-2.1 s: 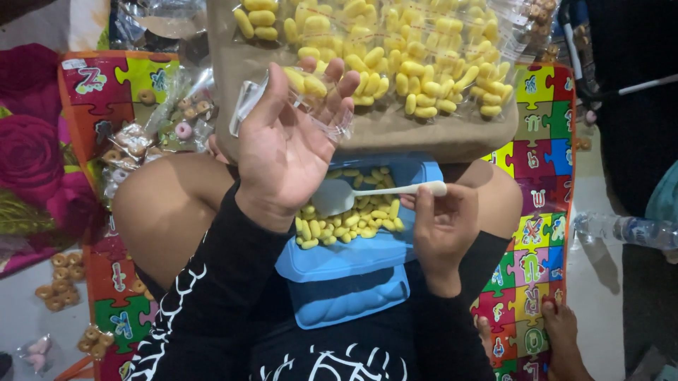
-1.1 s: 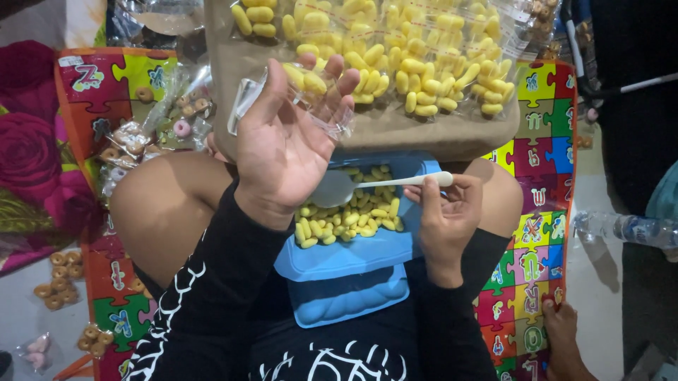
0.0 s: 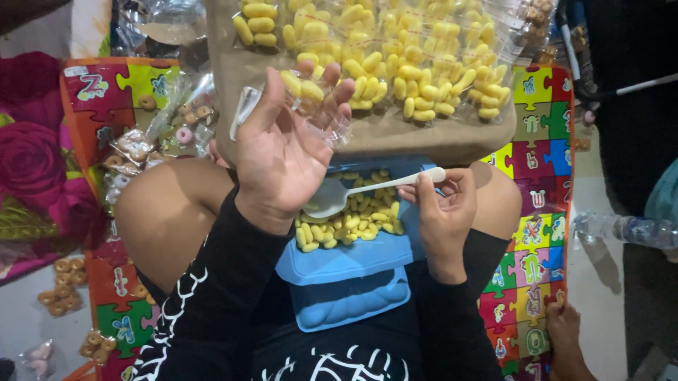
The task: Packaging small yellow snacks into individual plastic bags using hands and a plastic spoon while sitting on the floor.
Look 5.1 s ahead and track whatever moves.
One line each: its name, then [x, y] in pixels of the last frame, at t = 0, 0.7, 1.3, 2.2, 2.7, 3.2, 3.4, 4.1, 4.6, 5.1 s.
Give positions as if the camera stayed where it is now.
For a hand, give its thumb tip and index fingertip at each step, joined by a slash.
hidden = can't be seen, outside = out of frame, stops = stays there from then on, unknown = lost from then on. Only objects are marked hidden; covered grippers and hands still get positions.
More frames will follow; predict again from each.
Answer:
white plastic spoon: [362, 189] [496, 159] [505, 140] [438, 177] stops
small clear bag of yellow snacks: [310, 96] [316, 101] [331, 113] [370, 163] [443, 193] [432, 179] [420, 179] stops
left hand: [270, 77]/[304, 69] [278, 78]/[313, 73] [295, 89]/[323, 81] [344, 136]/[360, 112] [423, 207]/[412, 134] [415, 203]/[407, 140] [422, 209]/[418, 142] [405, 180]/[400, 151] [405, 183]/[400, 141] [410, 194]/[407, 141]
right hand: [422, 180]/[435, 176] [634, 151]/[677, 153] [673, 160]/[670, 157] [403, 187]/[407, 181] [483, 177]/[468, 164] [438, 190]/[441, 176] [433, 185]/[435, 178] [414, 199]/[422, 174] [421, 195]/[430, 180] [416, 195]/[429, 178]

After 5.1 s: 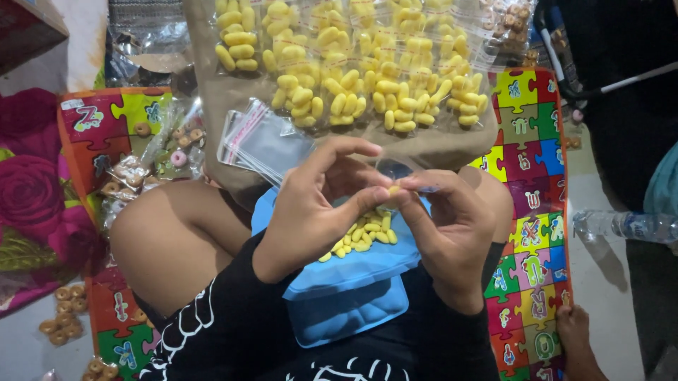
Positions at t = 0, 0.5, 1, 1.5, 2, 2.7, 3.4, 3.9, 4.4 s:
white plastic spoon: [415, 182] [415, 182] [415, 182] [415, 182] [415, 182] [367, 187] [355, 209] [361, 206] [369, 197]
small clear bag of yellow snacks: [396, 184] [398, 185] [412, 189] [402, 186] [382, 177] [346, 141] [340, 133] [331, 133] [315, 129]
left hand: [387, 200]/[379, 151] [387, 199]/[378, 154] [392, 198]/[388, 155] [394, 190]/[393, 156] [383, 200]/[384, 164] [354, 169]/[350, 138] [352, 163]/[357, 117] [342, 160]/[344, 115] [326, 155]/[323, 113]
right hand: [397, 202]/[407, 184] [405, 198]/[418, 183] [396, 211]/[407, 179] [409, 195]/[422, 181] [447, 183]/[436, 153] [413, 179]/[419, 170] [394, 190]/[391, 186] [406, 180]/[403, 179] [431, 170]/[424, 170]

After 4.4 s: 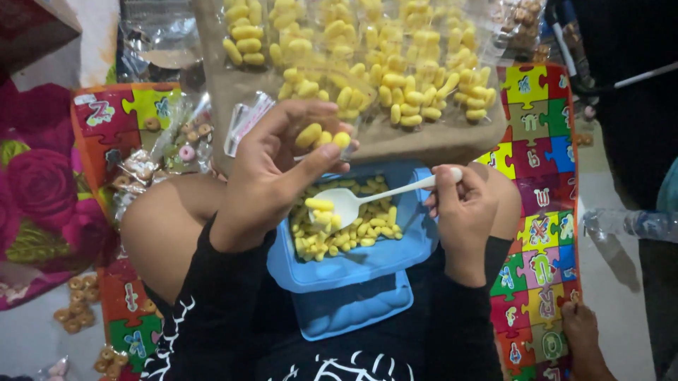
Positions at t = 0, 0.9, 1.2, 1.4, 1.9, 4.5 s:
white plastic spoon: [378, 197] [382, 187] [367, 188] [364, 192] [363, 188] [541, 127]
small clear bag of yellow snacks: [326, 129] [322, 131] [323, 133] [322, 133] [320, 133] [344, 184]
left hand: [337, 156]/[335, 113] [334, 156]/[333, 112] [336, 159]/[334, 116] [335, 160]/[333, 116] [334, 158]/[331, 116] [348, 209]/[364, 157]
right hand: [443, 171]/[436, 171] [437, 171]/[434, 170] [413, 168]/[413, 165] [412, 166]/[411, 165] [414, 163]/[412, 163] [435, 237]/[416, 227]

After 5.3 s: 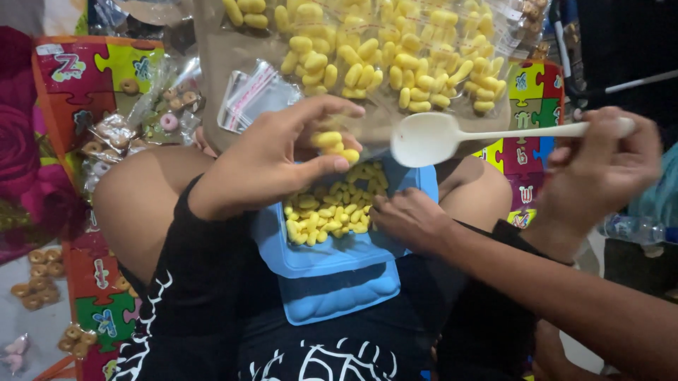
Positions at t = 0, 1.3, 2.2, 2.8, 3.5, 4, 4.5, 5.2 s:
white plastic spoon: [493, 134] [396, 173] [500, 148] [530, 107] [412, 175] [399, 191] [400, 202] [400, 202]
small clear bag of yellow snacks: [341, 143] [343, 130] [341, 138] [357, 147] [344, 100] [375, 118] [398, 154] [402, 157]
left hand: [344, 169]/[359, 113] [343, 159]/[358, 109] [347, 163]/[358, 113] [360, 172]/[372, 120] [341, 104]/[356, 69] [361, 106]/[377, 103] [407, 157]/[416, 148] [404, 161]/[406, 152]
right hand: [390, 217]/[382, 209] [383, 225]/[385, 225] [632, 114]/[620, 119] [658, 170]/[652, 165] [489, 156]/[490, 148] [439, 156]/[455, 141] [403, 163]/[411, 143] [403, 174]/[407, 160]

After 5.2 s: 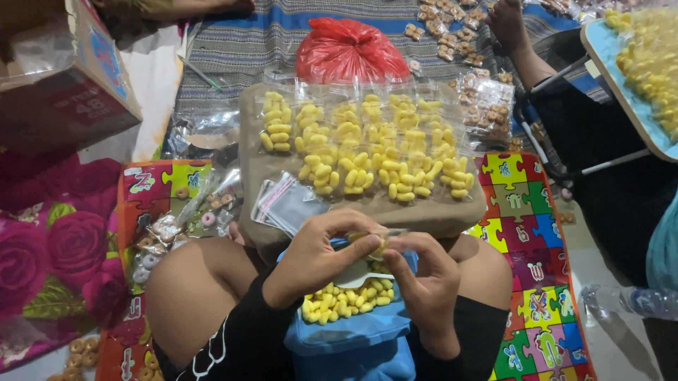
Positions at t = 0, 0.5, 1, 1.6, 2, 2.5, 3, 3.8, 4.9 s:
small clear bag of yellow snacks: [376, 242] [381, 242] [258, 148] [266, 148] stops
empty clear plastic bag: hidden hidden hidden hidden hidden hidden hidden [295, 204] [248, 167]
yellow snack piece: hidden hidden hidden hidden hidden [323, 291] outside hidden hidden
left hand: [379, 245]/[383, 239] [374, 244]/[377, 240] [254, 151]/[251, 145] [257, 140]/[253, 138] [254, 144]/[235, 132] [246, 147]/[227, 136] [241, 146]/[225, 133] [296, 214]/[287, 201] [234, 156]/[230, 152]
right hand: [386, 257]/[389, 245] [392, 254]/[397, 248] [421, 251]/[426, 233] [407, 259]/[411, 245] [348, 282]/[347, 274] [323, 297]/[332, 284] [409, 362]/[400, 340] [398, 323]/[399, 310] unknown

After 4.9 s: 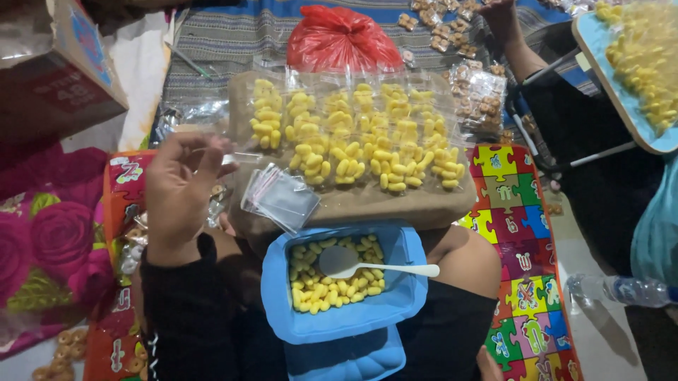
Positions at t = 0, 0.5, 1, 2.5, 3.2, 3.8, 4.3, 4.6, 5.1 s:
empty clear plastic bag: [233, 159] [229, 163] [254, 171] [359, 253] [337, 235] [367, 234] [371, 245] [377, 239] [368, 240]
left hand: [218, 147]/[214, 143] [208, 141]/[214, 137] [207, 149]/[265, 145] [350, 254]/[363, 219] [329, 239]/[346, 186] [359, 238]/[367, 227] [360, 237]/[362, 233] [365, 244]/[373, 221] [351, 247]/[377, 211]

